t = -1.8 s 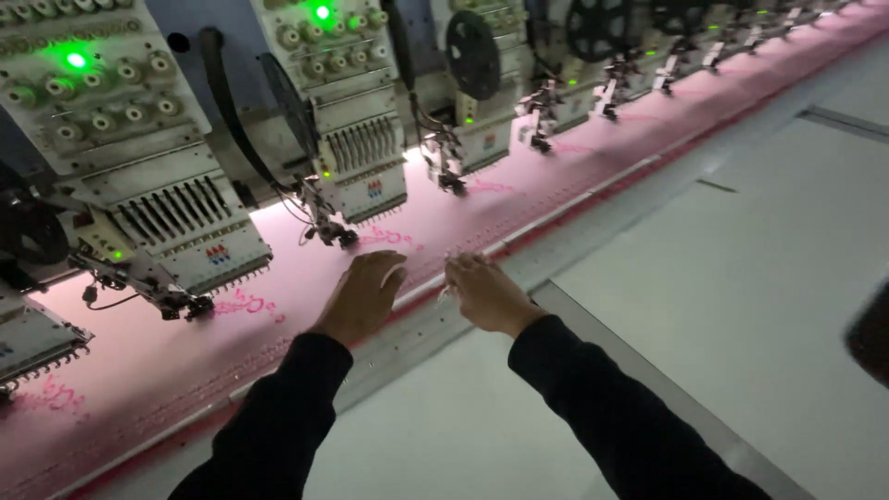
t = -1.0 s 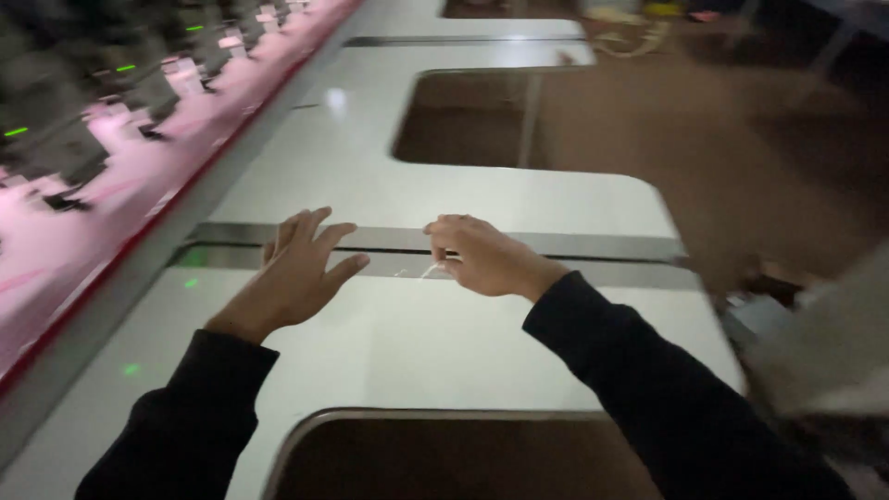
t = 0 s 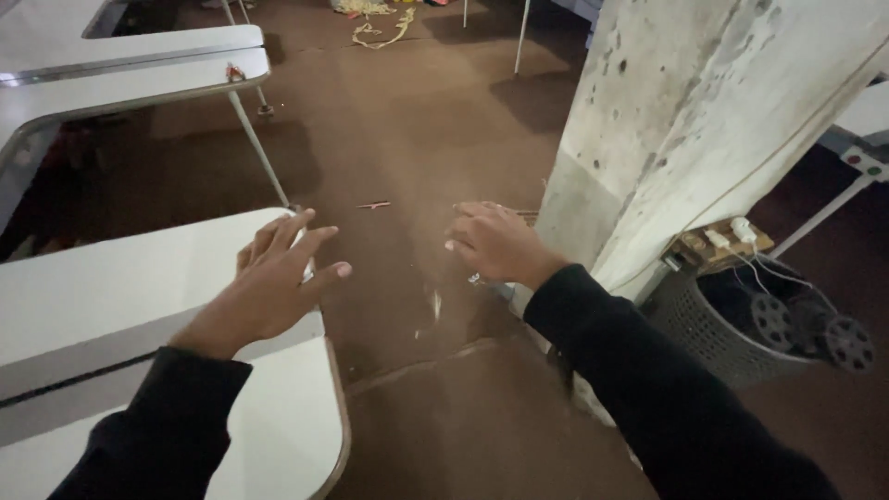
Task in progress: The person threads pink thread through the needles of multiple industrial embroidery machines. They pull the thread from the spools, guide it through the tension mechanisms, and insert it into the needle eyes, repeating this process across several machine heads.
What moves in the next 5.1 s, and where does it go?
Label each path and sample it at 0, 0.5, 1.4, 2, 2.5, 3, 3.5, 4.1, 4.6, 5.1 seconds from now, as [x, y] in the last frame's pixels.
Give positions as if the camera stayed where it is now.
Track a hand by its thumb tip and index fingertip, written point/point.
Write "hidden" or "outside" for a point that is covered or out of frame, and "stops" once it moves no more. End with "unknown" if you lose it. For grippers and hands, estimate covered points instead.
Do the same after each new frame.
left hand: [347, 268]/[333, 235] [331, 160]/[320, 140] outside outside outside outside outside outside outside outside
right hand: [448, 244]/[449, 240] [407, 168]/[392, 147] [305, 442]/[252, 420] outside outside outside outside outside outside outside

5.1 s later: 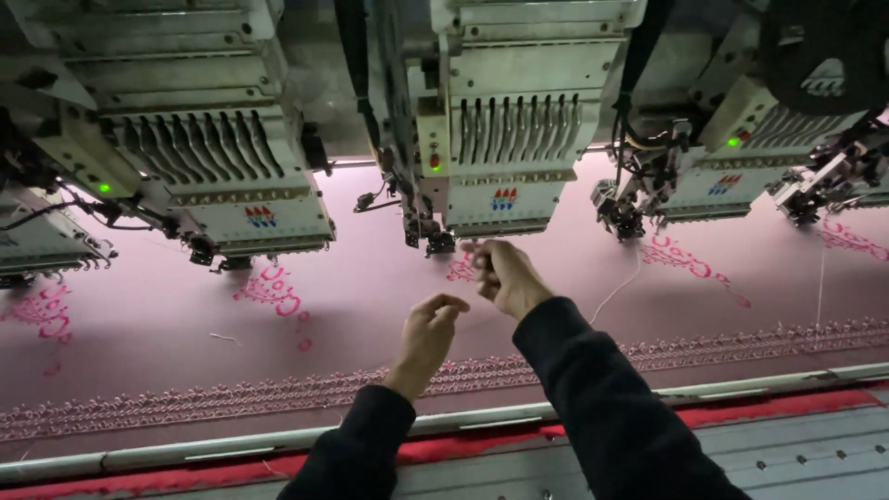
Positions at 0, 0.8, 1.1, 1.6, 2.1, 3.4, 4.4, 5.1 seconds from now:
thin pink thread strand: [467, 278] [496, 297] [502, 286] [497, 286] [447, 296] [374, 338] [408, 331] [427, 329]
left hand: [456, 312]/[473, 307] [489, 320]/[494, 320] [474, 292]/[484, 287] [499, 318]/[520, 308] [466, 277]/[465, 268] [357, 350]/[356, 351] [424, 366]/[424, 364] [439, 360]/[428, 354]
right hand: [476, 251]/[474, 249] [502, 273]/[502, 264] [529, 289]/[522, 287] [496, 254]/[491, 258] [439, 281]/[427, 282] [491, 393]/[490, 347] [513, 381]/[520, 350] [516, 374]/[524, 346]

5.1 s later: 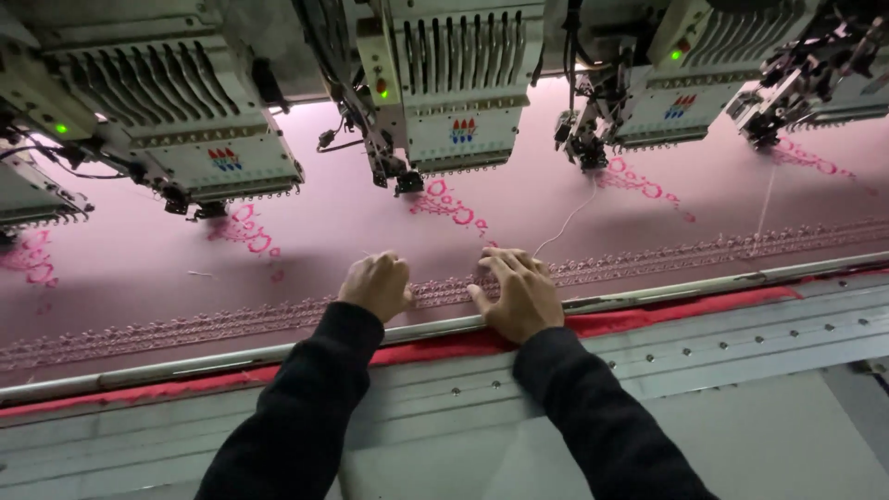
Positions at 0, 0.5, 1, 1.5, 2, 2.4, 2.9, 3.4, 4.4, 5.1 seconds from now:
thin pink thread strand: [394, 261] [386, 258] [390, 266] [367, 286] [374, 285] [375, 287] [356, 279] [360, 288] [314, 270] [336, 280]
left hand: [407, 289]/[397, 284] [407, 300]/[398, 296] [420, 291]/[404, 300] [361, 292]/[369, 291] [369, 299]/[366, 298] [383, 298]/[361, 299] [352, 303]/[356, 292] [355, 298]/[353, 298] [304, 276]/[317, 281] [335, 302]/[329, 301]

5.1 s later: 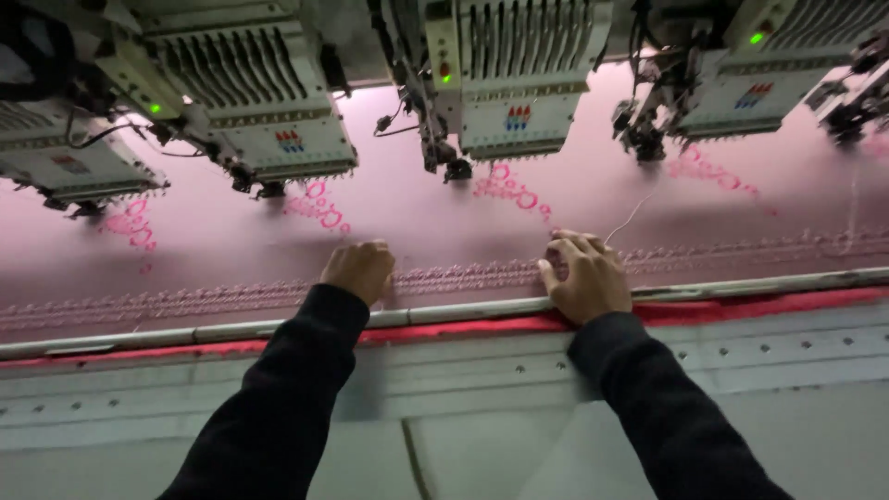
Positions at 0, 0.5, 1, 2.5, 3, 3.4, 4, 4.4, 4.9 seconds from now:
thin pink thread strand: [389, 253] [378, 259] [332, 243] [303, 282] hidden hidden hidden hidden hidden
left hand: [387, 274]/[381, 273] [374, 280]/[372, 276] [336, 248]/[334, 252] [283, 246]/[287, 240] [261, 202]/[269, 191] [262, 188]/[270, 181] [254, 190]/[263, 192] [267, 187]/[269, 175] [269, 178]/[277, 185]
right hand: [541, 265]/[550, 250] [545, 263]/[552, 249] [543, 260]/[550, 237] [341, 300]/[343, 266] [290, 300]/[271, 271] [283, 302]/[272, 271] [280, 306]/[268, 270] [281, 309]/[275, 270] [289, 311]/[279, 268]

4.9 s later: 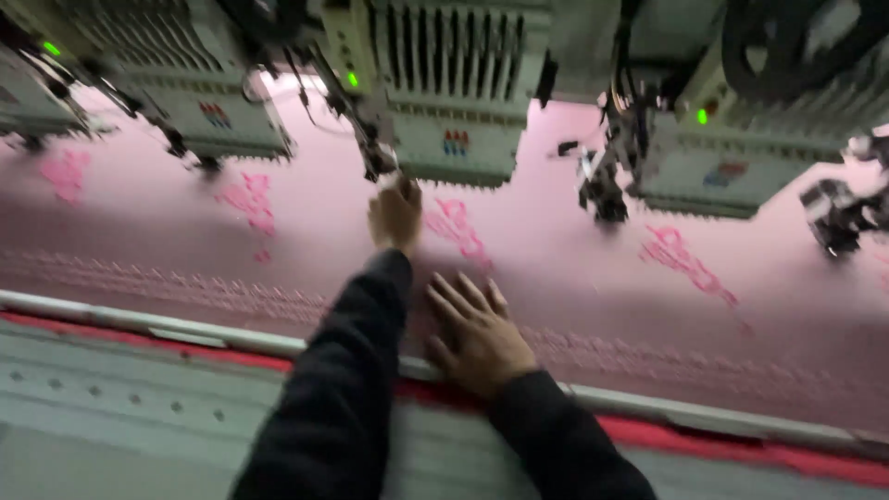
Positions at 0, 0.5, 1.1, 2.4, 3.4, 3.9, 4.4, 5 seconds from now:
thin pink thread strand: [406, 183] [396, 198] [408, 185] [410, 169] [497, 343] [551, 321] [663, 316] hidden
left hand: [411, 182]/[414, 190] [392, 195]/[392, 205] [410, 190]/[416, 181] [420, 173]/[423, 176] [489, 361]/[492, 316] [539, 321]/[541, 321] [666, 290]/[658, 301] [747, 256]/[714, 243]
right hand: [431, 344]/[425, 290] [427, 343]/[427, 290] [425, 342]/[429, 287] [420, 334]/[425, 284] [504, 343]/[500, 331] [562, 324]/[573, 300] [668, 321]/[689, 299] [763, 294]/[756, 288]

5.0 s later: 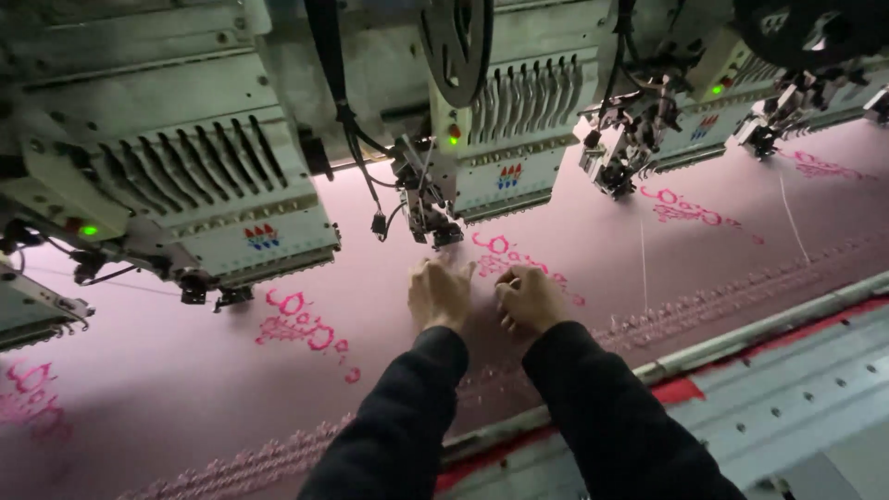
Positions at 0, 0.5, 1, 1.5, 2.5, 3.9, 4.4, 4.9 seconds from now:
thin pink thread strand: [461, 264] [491, 284] [476, 259] [445, 315] outside hidden hidden hidden
left hand: [472, 264]/[451, 261] [509, 318]/[507, 303] [468, 304]/[480, 295] [437, 321]/[446, 307] outside unknown
right hand: [490, 295]/[489, 289] [492, 258]/[485, 263] [481, 223]/[480, 225] [445, 307]/[420, 314] outside unknown

